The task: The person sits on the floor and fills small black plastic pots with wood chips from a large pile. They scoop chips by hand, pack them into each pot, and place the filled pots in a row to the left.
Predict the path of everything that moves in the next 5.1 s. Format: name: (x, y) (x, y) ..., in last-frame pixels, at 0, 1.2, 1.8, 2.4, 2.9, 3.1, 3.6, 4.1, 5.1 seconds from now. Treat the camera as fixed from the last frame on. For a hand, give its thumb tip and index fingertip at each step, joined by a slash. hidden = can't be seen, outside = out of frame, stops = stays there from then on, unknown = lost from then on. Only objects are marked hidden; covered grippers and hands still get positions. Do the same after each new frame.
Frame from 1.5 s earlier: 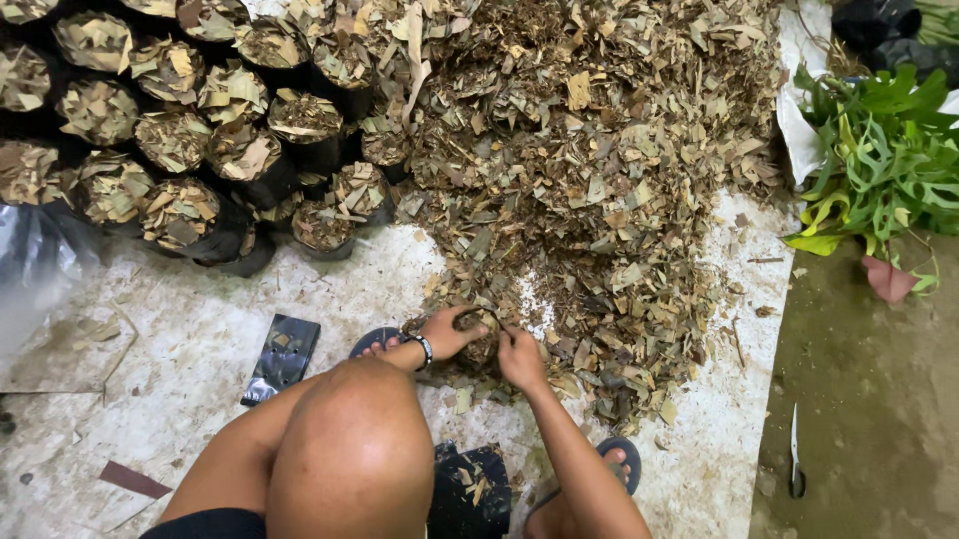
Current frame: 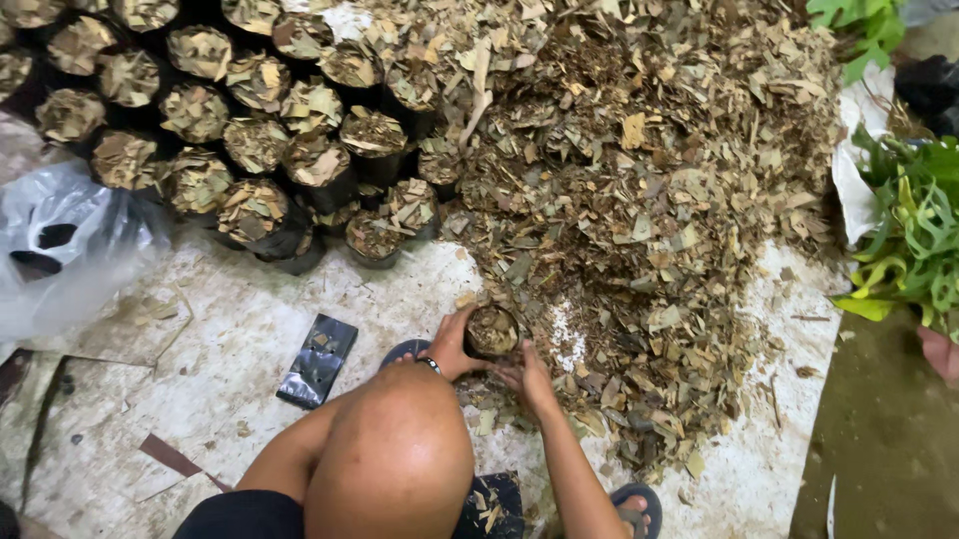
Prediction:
small black plastic pot filled with chips: (491, 332) (317, 264) (329, 238) stops
small black plastic bag pot: hidden hidden hidden (545, 382) (624, 338) (617, 338) (628, 323) (604, 345) (605, 310)
left hand: (490, 367)/(474, 305) (341, 295)/(270, 272) (415, 298)/(416, 288) (591, 358)/(600, 309) (574, 321)/(559, 315) (574, 336)/(594, 288) (633, 354)/(619, 306) (610, 356)/(614, 311) (579, 291)/(583, 281)
right hand: (529, 340)/(507, 347) (491, 402)/(491, 396) (502, 490)/(504, 481) (581, 387)/(575, 371) (628, 331)/(630, 323) (629, 333)/(632, 333) (617, 322)/(614, 321) (609, 323)/(608, 331) (618, 332)/(624, 322)

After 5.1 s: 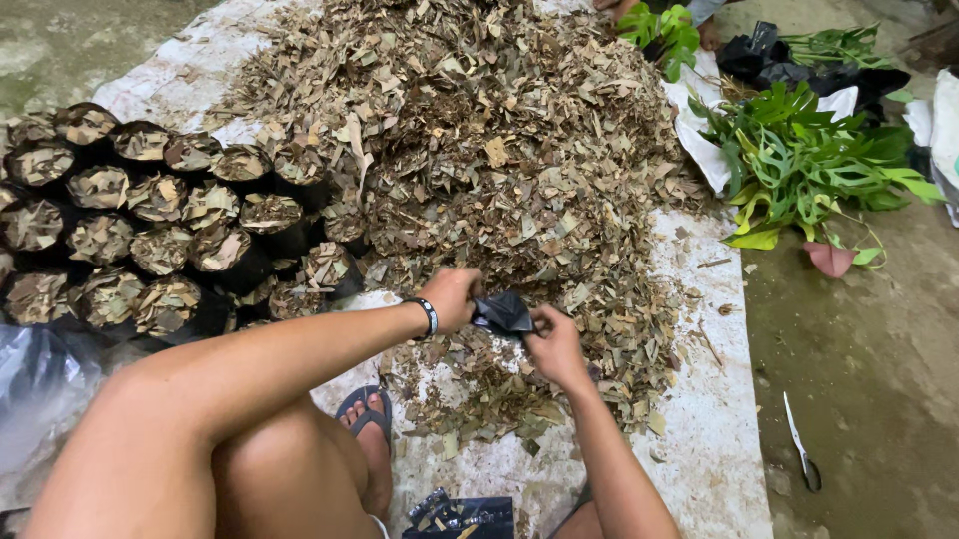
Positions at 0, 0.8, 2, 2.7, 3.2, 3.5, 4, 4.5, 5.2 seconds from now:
small black plastic bag pot: (503, 314) (496, 318) (490, 316) (467, 320) (515, 312) (545, 308) (514, 341) (500, 382) (518, 391)
left hand: (474, 304)/(476, 295) (470, 307)/(474, 291) (465, 293)/(472, 285) (445, 297)/(450, 279) (518, 284)/(527, 270) (520, 299)/(534, 289) (514, 320)/(520, 316) (598, 477)/(633, 425) (587, 451)/(612, 395)
right hand: (522, 331)/(526, 322) (510, 325)/(523, 327) (519, 332)/(529, 308) (481, 326)/(490, 298) (517, 311)/(510, 305) (529, 330)/(525, 328) (491, 358)/(489, 359) (504, 401)/(503, 397) (518, 403)/(520, 397)

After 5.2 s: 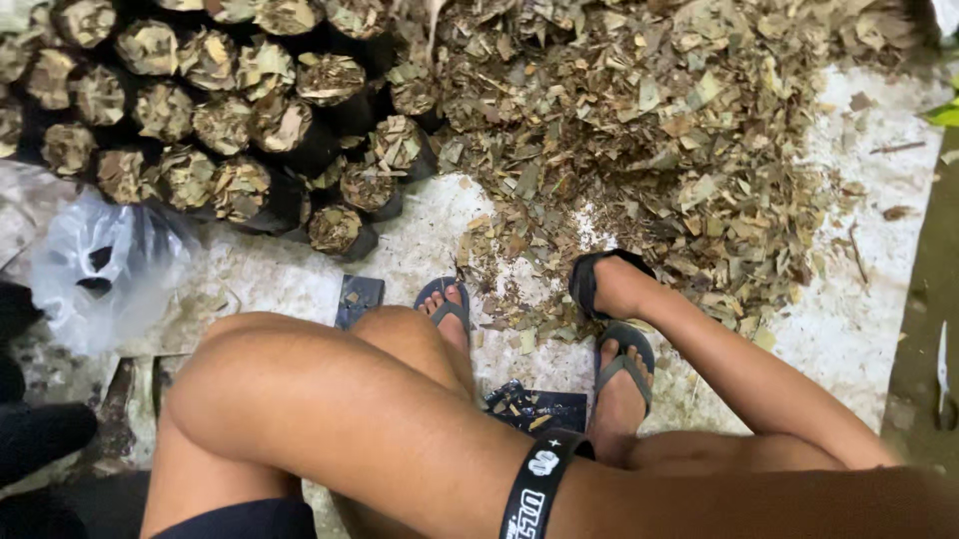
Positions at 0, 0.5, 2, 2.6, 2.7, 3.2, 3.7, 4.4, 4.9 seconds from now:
small black plastic bag pot: (595, 279) (663, 268) (576, 244) (572, 257) (567, 269) (571, 279) (580, 275) (560, 279) (564, 284)
left hand: (746, 535)/(791, 425) (671, 308)/(652, 274) (553, 245)/(559, 230) (533, 229)/(538, 217) (543, 241)/(546, 226) (538, 243)/(540, 246) (527, 246)/(529, 238) (519, 259)/(529, 254) (560, 287)/(567, 272)
right hand: (593, 292)/(596, 286) (595, 278)/(597, 267) (567, 281)/(569, 281) (566, 285)/(554, 256) (568, 303)/(555, 270) (607, 266)/(580, 272) (598, 270)/(590, 275) (589, 274)/(595, 266) (572, 290)/(581, 268)

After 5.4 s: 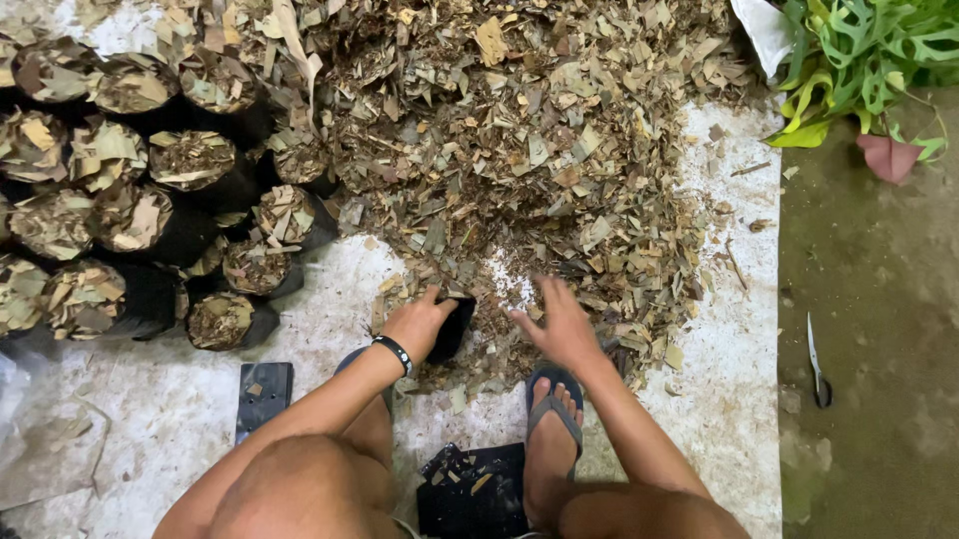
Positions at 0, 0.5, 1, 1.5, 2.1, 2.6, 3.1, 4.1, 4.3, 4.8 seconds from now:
small black plastic bag pot: (451, 329) (451, 322) (450, 315) (406, 283) (352, 292) (362, 289) (350, 280) (378, 280) (380, 284) (364, 294)
left hand: (432, 323)/(452, 302) (434, 321)/(455, 296) (432, 316)/(452, 284) (387, 291)/(395, 246) (336, 306)/(327, 262) (346, 305)/(341, 258) (334, 295)/(322, 249) (362, 292)/(359, 247) (364, 294)/(360, 250) (347, 308)/(341, 263)
right hand: (514, 319)/(535, 275) (550, 293)/(546, 220) (550, 288)/(546, 245) (466, 398)/(448, 355) (425, 332)/(417, 305) (367, 396)/(354, 365) (376, 387)/(364, 348) (485, 301)/(490, 280) (504, 338)/(505, 322) (525, 351)/(513, 356)

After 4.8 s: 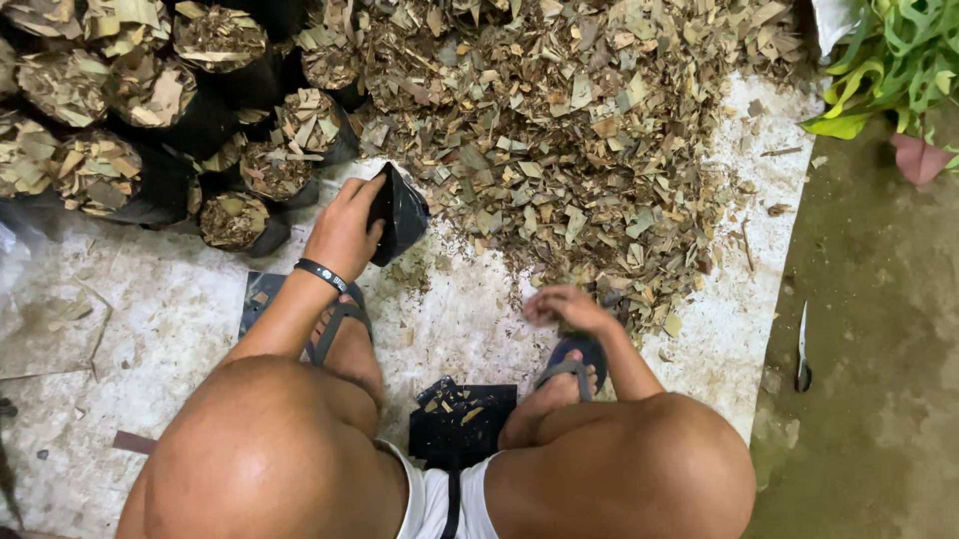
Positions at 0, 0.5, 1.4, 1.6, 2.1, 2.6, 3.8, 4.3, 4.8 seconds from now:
small black plastic bag pot: (399, 214) (428, 254) (438, 275) (455, 262) (464, 258) (465, 256) (477, 249) stops
left hand: (379, 225)/(381, 177) (405, 256)/(429, 222) (424, 246)/(429, 241) (436, 253)/(452, 247) (437, 253)/(460, 235) (436, 248)/(455, 230) (465, 250)/(474, 211) (471, 243)/(465, 223) (464, 257)/(471, 222)
right hand: (539, 301)/(525, 305) (476, 289)/(463, 256) (457, 336)/(457, 312) (466, 311)/(470, 295) (496, 255)/(549, 194) (517, 232)/(492, 199) (503, 216)/(510, 208) (479, 255)/(478, 215) (496, 256)/(493, 251)

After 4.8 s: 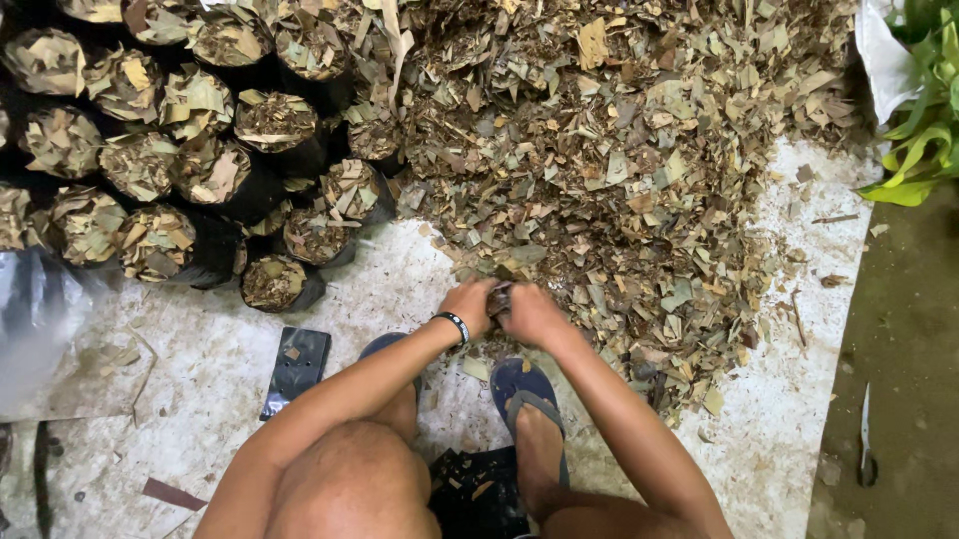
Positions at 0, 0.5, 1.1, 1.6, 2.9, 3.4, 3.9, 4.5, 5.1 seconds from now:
small black plastic bag pot: (499, 304) (495, 307) (494, 292) (486, 294) (488, 302) (480, 300) (475, 298) (485, 302) (490, 300)
left hand: (484, 317)/(493, 281) (479, 320)/(492, 283) (480, 314)/(495, 281) (466, 316)/(472, 302) (475, 316)/(492, 271) (469, 316)/(487, 275) (464, 304)/(479, 271) (463, 307)/(485, 268) (457, 309)/(485, 268)
right hand: (517, 318)/(514, 311) (507, 293)/(508, 294) (498, 304)/(497, 303) (491, 311)/(490, 313) (488, 318)/(491, 297) (485, 298)/(485, 294) (487, 308)/(485, 306) (508, 305)/(492, 283) (537, 309)/(543, 232)

